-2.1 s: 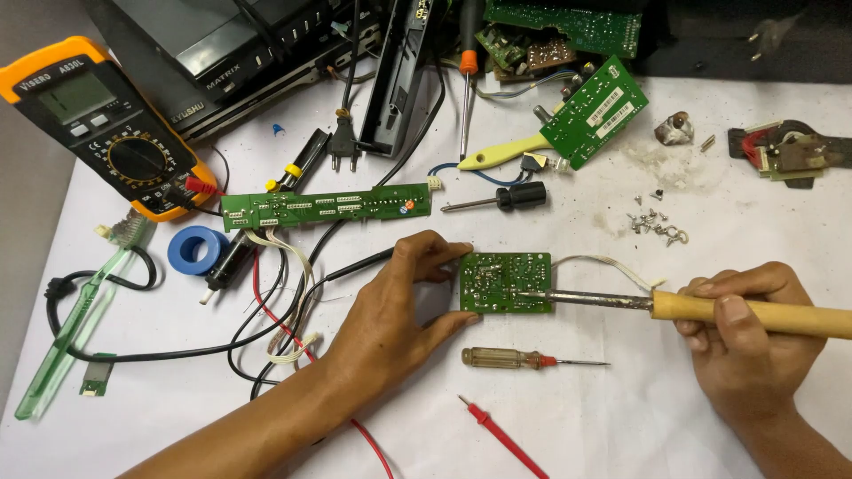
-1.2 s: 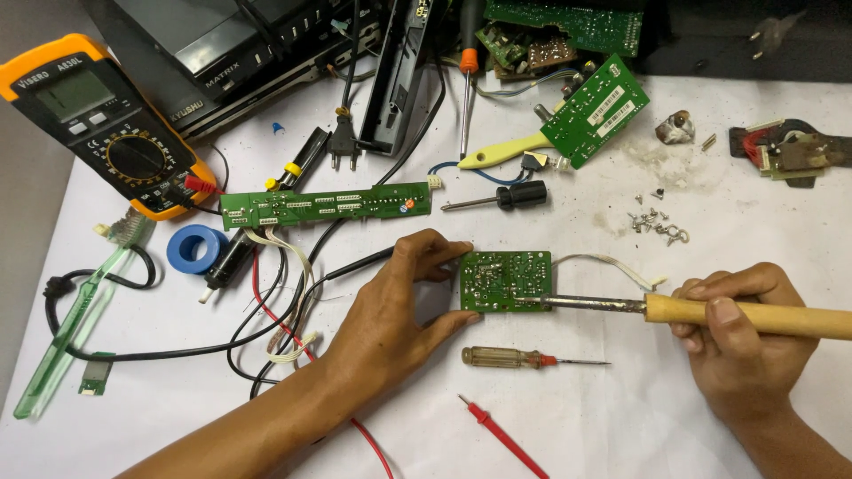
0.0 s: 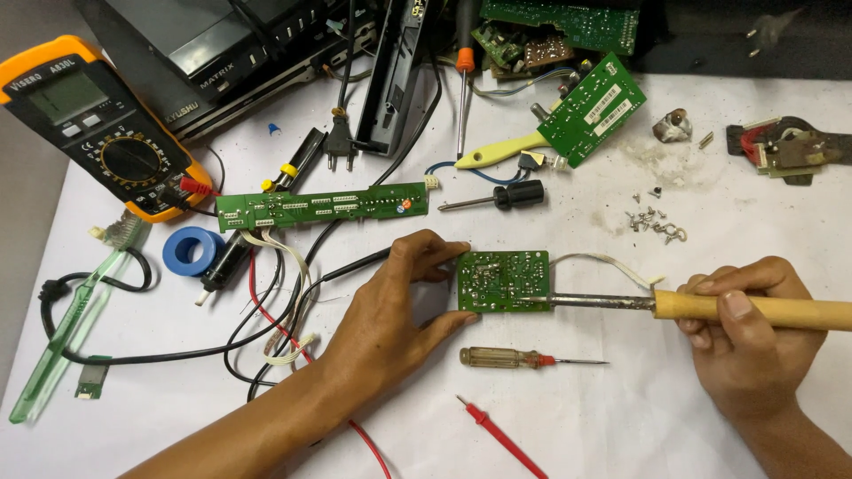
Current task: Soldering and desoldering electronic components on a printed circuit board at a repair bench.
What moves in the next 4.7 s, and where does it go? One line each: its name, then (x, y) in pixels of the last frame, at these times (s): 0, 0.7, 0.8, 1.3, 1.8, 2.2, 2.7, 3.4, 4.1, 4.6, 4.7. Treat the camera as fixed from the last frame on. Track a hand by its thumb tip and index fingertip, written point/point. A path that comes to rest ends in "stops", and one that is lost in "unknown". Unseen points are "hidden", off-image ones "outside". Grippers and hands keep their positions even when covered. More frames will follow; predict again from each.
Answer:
wooden-handled soldering iron: (688, 306) (695, 301) (698, 299) (700, 299) (677, 310) (671, 314) (668, 314) (666, 314) (672, 309) stops
right hand: (728, 292)/(724, 297) (737, 288)/(728, 293) (741, 286)/(736, 291) (745, 283)/(737, 289) (713, 301)/(712, 303) (697, 302)/(699, 304) (695, 302)/(698, 304) (695, 302)/(694, 305) (708, 300)/(703, 300) stops

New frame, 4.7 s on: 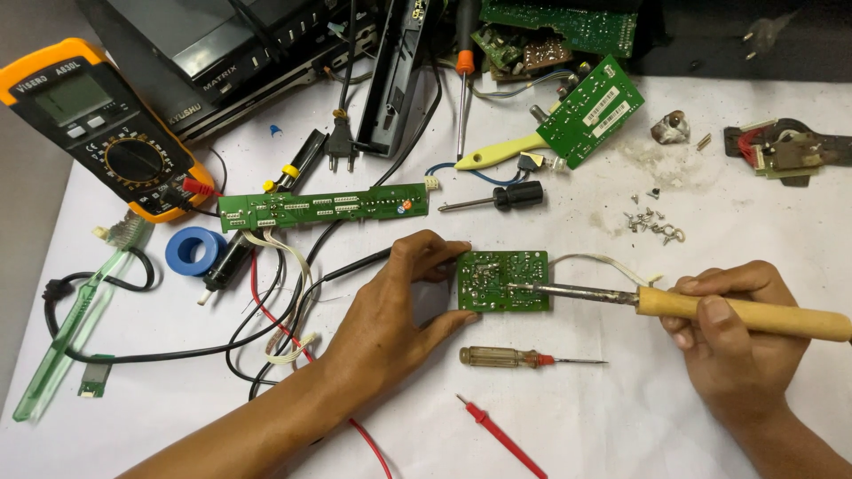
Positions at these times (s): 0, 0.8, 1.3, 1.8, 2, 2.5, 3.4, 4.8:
right hand: (705, 298)/(704, 295) (708, 292)/(699, 289) (706, 291)/(696, 284) (702, 294)/(691, 289) (699, 296)/(689, 290) stops

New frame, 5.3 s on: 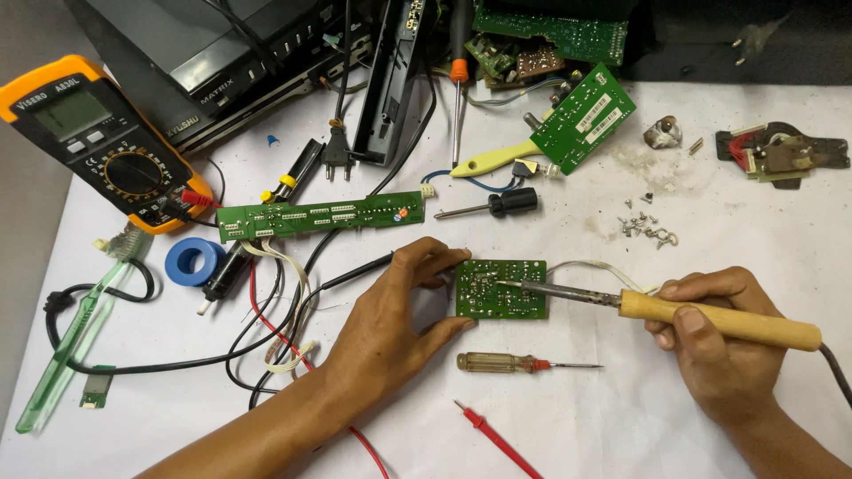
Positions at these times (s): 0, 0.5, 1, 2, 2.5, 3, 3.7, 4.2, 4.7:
wooden-handled soldering iron: (654, 309) (652, 312) (658, 312) (741, 285) (786, 271) (730, 282) (690, 289) (684, 295) (681, 295)
right hand: (682, 306)/(680, 299) (678, 310)/(678, 300) (689, 312)/(682, 302) outside (845, 256)/(821, 283) (783, 264)/(762, 287) (725, 287)/(720, 288) (717, 288)/(711, 291) (714, 292)/(708, 293)

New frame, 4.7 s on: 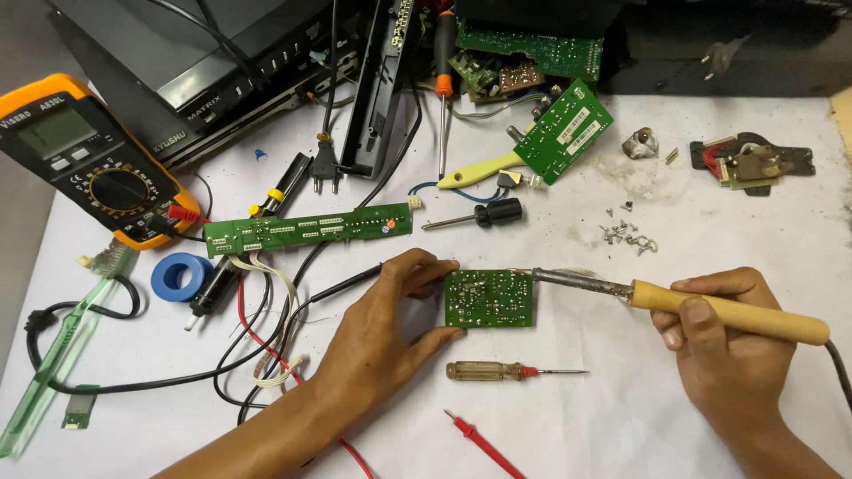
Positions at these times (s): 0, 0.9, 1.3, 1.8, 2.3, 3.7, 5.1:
wooden-handled soldering iron: (662, 299) (651, 304) (654, 304) (665, 300) (699, 295) (684, 300) (707, 288)
left hand: (461, 336)/(430, 265) (461, 334)/(432, 267) (460, 333)/(433, 264) (462, 332)/(433, 265) (463, 332)/(433, 265) (461, 333)/(432, 265) (322, 328)/(304, 332)
right hand: (692, 295)/(687, 296) (694, 307)/(676, 298) (698, 305)/(682, 300) (707, 301)/(688, 294) (744, 284)/(729, 291) (717, 289)/(711, 294) (757, 282)/(742, 289)

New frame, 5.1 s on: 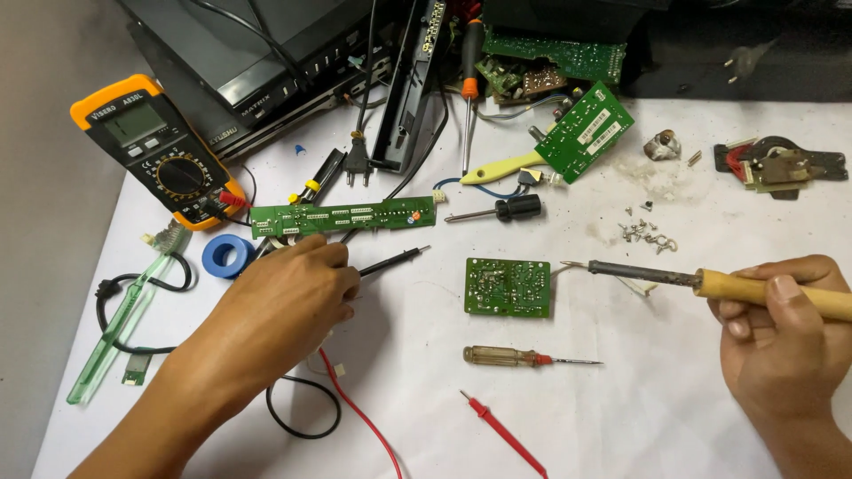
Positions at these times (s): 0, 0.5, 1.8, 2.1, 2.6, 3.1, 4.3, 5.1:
wooden-handled soldering iron: (726, 286) (727, 286) (736, 282) (743, 277) outside (810, 188) (774, 191) (771, 191)
short thin piece of wire: hidden (432, 283) (453, 261) (450, 266) (444, 248) hidden hidden hidden
left hand: (349, 308)/(333, 311) (396, 310)/(398, 312) (439, 271)/(438, 259) (439, 275)/(446, 272) (427, 253)/(428, 263) (532, 178)/(550, 174) (631, 120)/(633, 144) (614, 118)/(625, 149)
right hand: (776, 280)/(761, 287) (777, 278)/(756, 286) (789, 276)/(768, 283) (796, 270)/(780, 276) outside (835, 194)/outside (792, 204)/(809, 197) (793, 201)/(807, 196)

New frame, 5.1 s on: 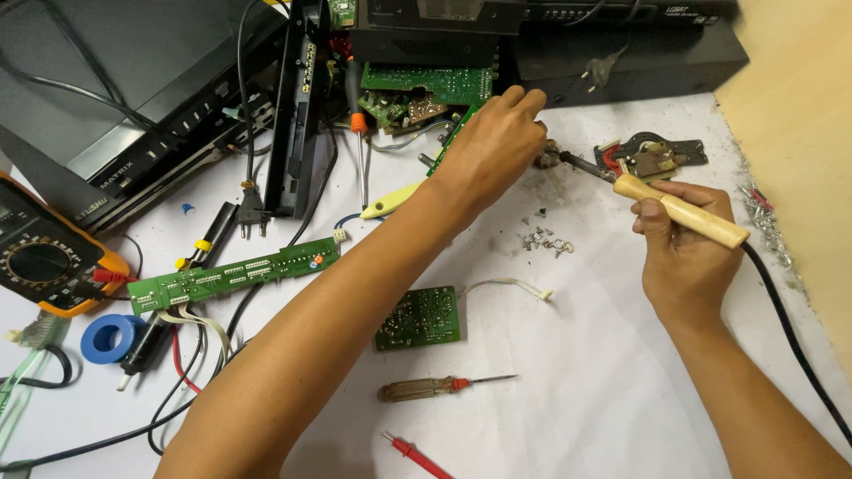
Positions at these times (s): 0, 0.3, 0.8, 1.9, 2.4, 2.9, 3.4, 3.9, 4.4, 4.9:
wooden-handled soldering iron: (636, 190) (644, 188) (644, 189) (649, 190) (650, 189) (656, 192) (620, 270) (600, 289) (597, 292) (593, 293)
left hand: (499, 135)/(514, 163) (506, 138)/(519, 161) (497, 138)/(516, 161) (484, 141)/(509, 160) (501, 144)/(504, 156) (493, 151)/(500, 165) (392, 315)/(391, 298) (404, 305)/(406, 296) (408, 305)/(410, 291) (397, 302)/(409, 293)
right hand: (653, 198)/(666, 191) (661, 195)/(674, 189) (661, 194)/(674, 189) (669, 195)/(678, 192) (671, 194)/(681, 192) (681, 196)/(686, 194) (656, 263)/(645, 269) (632, 282)/(624, 282) (627, 282)/(621, 284) (623, 284)/(618, 286)

